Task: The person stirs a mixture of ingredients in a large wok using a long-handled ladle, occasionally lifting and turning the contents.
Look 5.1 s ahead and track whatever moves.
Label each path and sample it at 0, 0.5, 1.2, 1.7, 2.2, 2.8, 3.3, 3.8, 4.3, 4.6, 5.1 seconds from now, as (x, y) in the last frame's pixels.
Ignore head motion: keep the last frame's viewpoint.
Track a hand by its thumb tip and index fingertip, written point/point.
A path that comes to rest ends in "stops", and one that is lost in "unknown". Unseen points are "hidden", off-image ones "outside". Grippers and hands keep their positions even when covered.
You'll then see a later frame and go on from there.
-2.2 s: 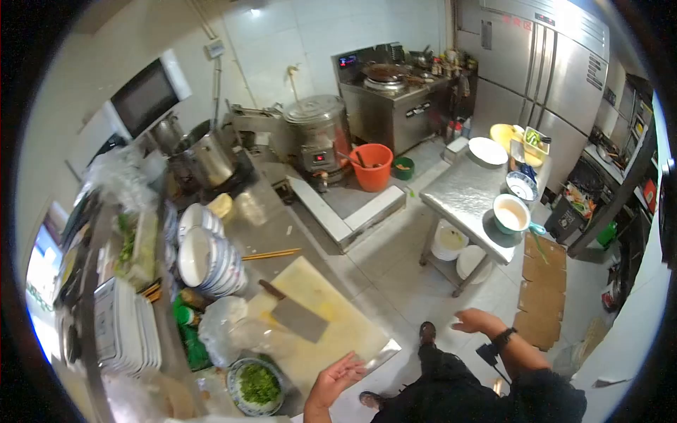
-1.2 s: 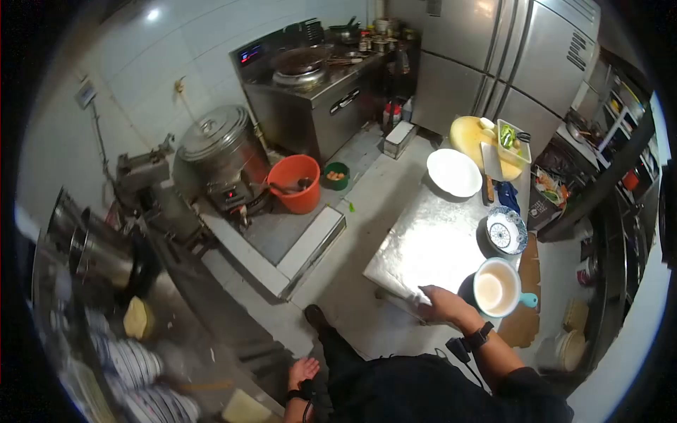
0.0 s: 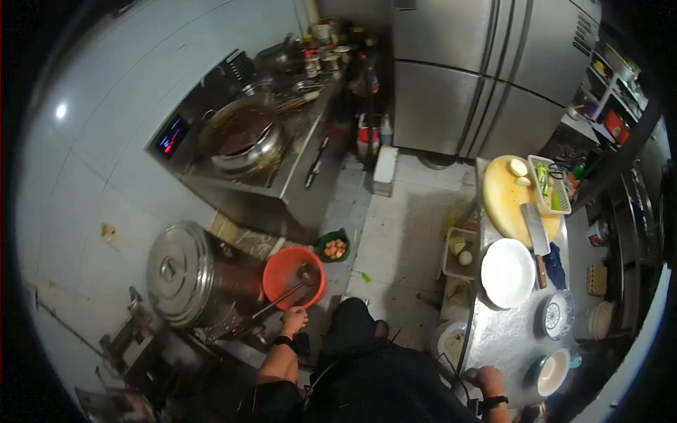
long-handled metal ladle: hidden (252, 149) (252, 149) (252, 149) (252, 149) (257, 147) (274, 111) (284, 96) (291, 98) (278, 117) (272, 127)
left hand: (305, 312)/(306, 311) (328, 211)/(331, 218) (321, 173)/(320, 179) unknown
right hand: (465, 377)/(481, 377) (447, 239)/(452, 245) (439, 153)/(442, 162) unknown

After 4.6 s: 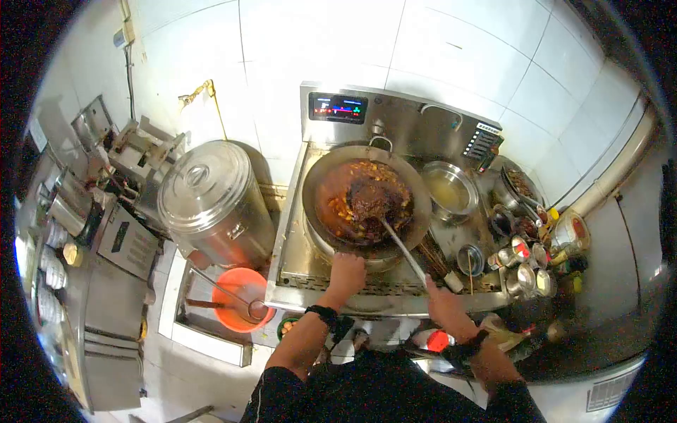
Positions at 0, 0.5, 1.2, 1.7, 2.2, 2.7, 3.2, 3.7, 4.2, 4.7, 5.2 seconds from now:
long-handled metal ladle: (404, 251) (390, 245) (421, 255) (389, 241) (413, 261) (439, 271) (389, 241) (396, 263) (454, 267) (395, 246) (388, 262)
left hand: (362, 271)/(358, 267) (365, 271)/(359, 270) (366, 270)/(359, 266) (368, 273)/(364, 270) (374, 271)/(366, 271) (375, 269)/(365, 269) (375, 270)/(364, 271) (372, 273)/(365, 271) (376, 269)/(369, 270) (375, 269)/(366, 269) (370, 273)/(367, 270)
right hand: (431, 300)/(432, 276) (404, 278)/(403, 259) (455, 299)/(449, 275) (400, 272)/(400, 253) (448, 314)/(446, 287) (477, 313)/(470, 287) (400, 275)/(404, 253) (424, 305)/(420, 282) (499, 313)/(490, 287) (411, 285)/(416, 261) (419, 284)/(426, 296)

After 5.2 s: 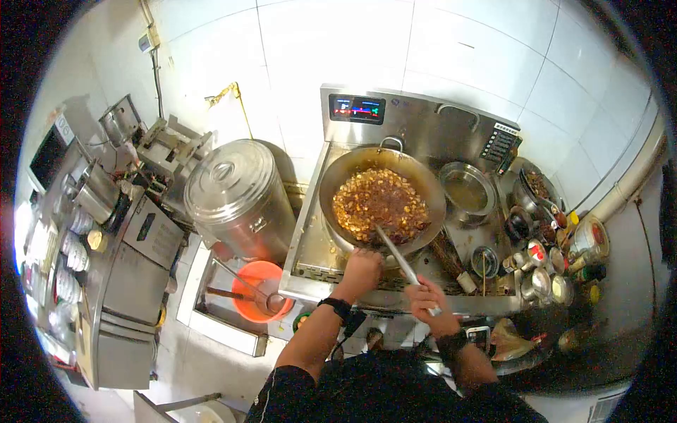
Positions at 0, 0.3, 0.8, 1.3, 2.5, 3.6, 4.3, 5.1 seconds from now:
large metal wok: (383, 201) (380, 202) (381, 200) (408, 205) (390, 201) (382, 201) stops
long-handled metal ladle: (399, 257) (431, 266) (422, 267) (410, 236) (407, 249) (415, 242) (417, 247) (397, 219)
right hand: (422, 276)/(427, 288) (452, 311)/(449, 287) (447, 313)/(445, 286) (409, 275)/(414, 253) (419, 281)/(414, 264) (431, 282)/(434, 259) (423, 279)/(421, 261) (415, 258)/(414, 233)

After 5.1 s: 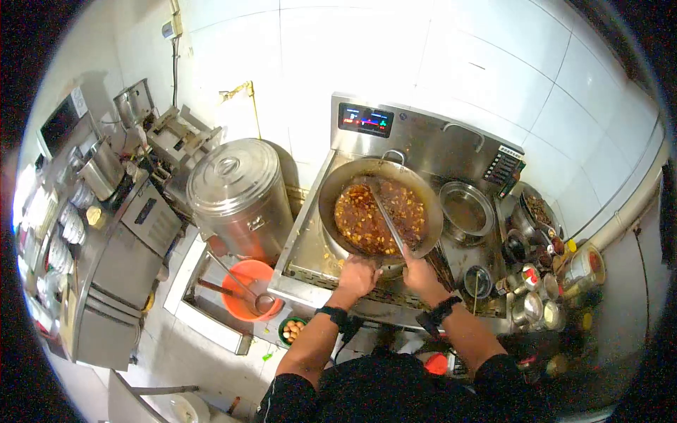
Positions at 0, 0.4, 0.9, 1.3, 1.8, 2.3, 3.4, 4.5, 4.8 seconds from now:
long-handled metal ladle: (392, 229) (416, 266) (452, 275) (412, 252) (396, 258) (426, 265) (420, 265) (415, 268) (428, 259)
right hand: (407, 270)/(408, 244) (442, 315)/(441, 291) (490, 319)/(483, 292) (429, 296)/(430, 272) (406, 289)/(405, 268) (453, 303)/(448, 281) (446, 307)/(444, 283) (439, 308)/(436, 286) (454, 299)/(450, 275)

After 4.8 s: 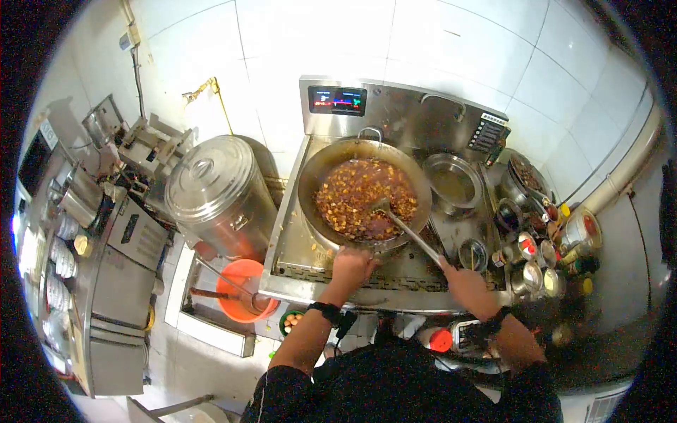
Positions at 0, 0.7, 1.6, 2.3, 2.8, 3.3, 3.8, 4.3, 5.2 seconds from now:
long-handled metal ladle: (419, 241) (396, 249) (398, 242) (398, 207) (393, 244) (450, 254) (405, 247) (378, 236) (413, 236)
right hand: (451, 280)/(445, 256) (421, 290)/(417, 264) (423, 284)/(420, 257) (404, 241)/(410, 220) (406, 278)/(407, 253) (495, 307)/(487, 278) (431, 289)/(427, 265) (387, 268)/(388, 247) (440, 277)/(437, 255)

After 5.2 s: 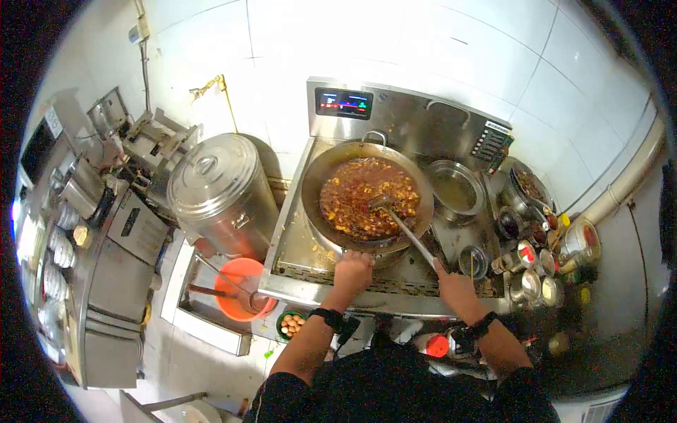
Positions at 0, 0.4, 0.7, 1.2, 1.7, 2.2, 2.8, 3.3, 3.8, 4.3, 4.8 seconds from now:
long-handled metal ladle: (415, 240) (380, 236) (400, 257) (414, 236) (395, 252) (397, 211) (416, 258) (461, 263) (397, 241) (399, 221) (379, 234)
right hand: (440, 282)/(438, 260) (392, 275)/(392, 254) (421, 293)/(417, 271) (439, 280)/(437, 256) (409, 291)/(406, 264) (404, 246)/(407, 220) (446, 310)/(443, 283) (503, 305)/(492, 277) (418, 288)/(416, 262) (404, 266)/(411, 244) (388, 267)/(391, 243)

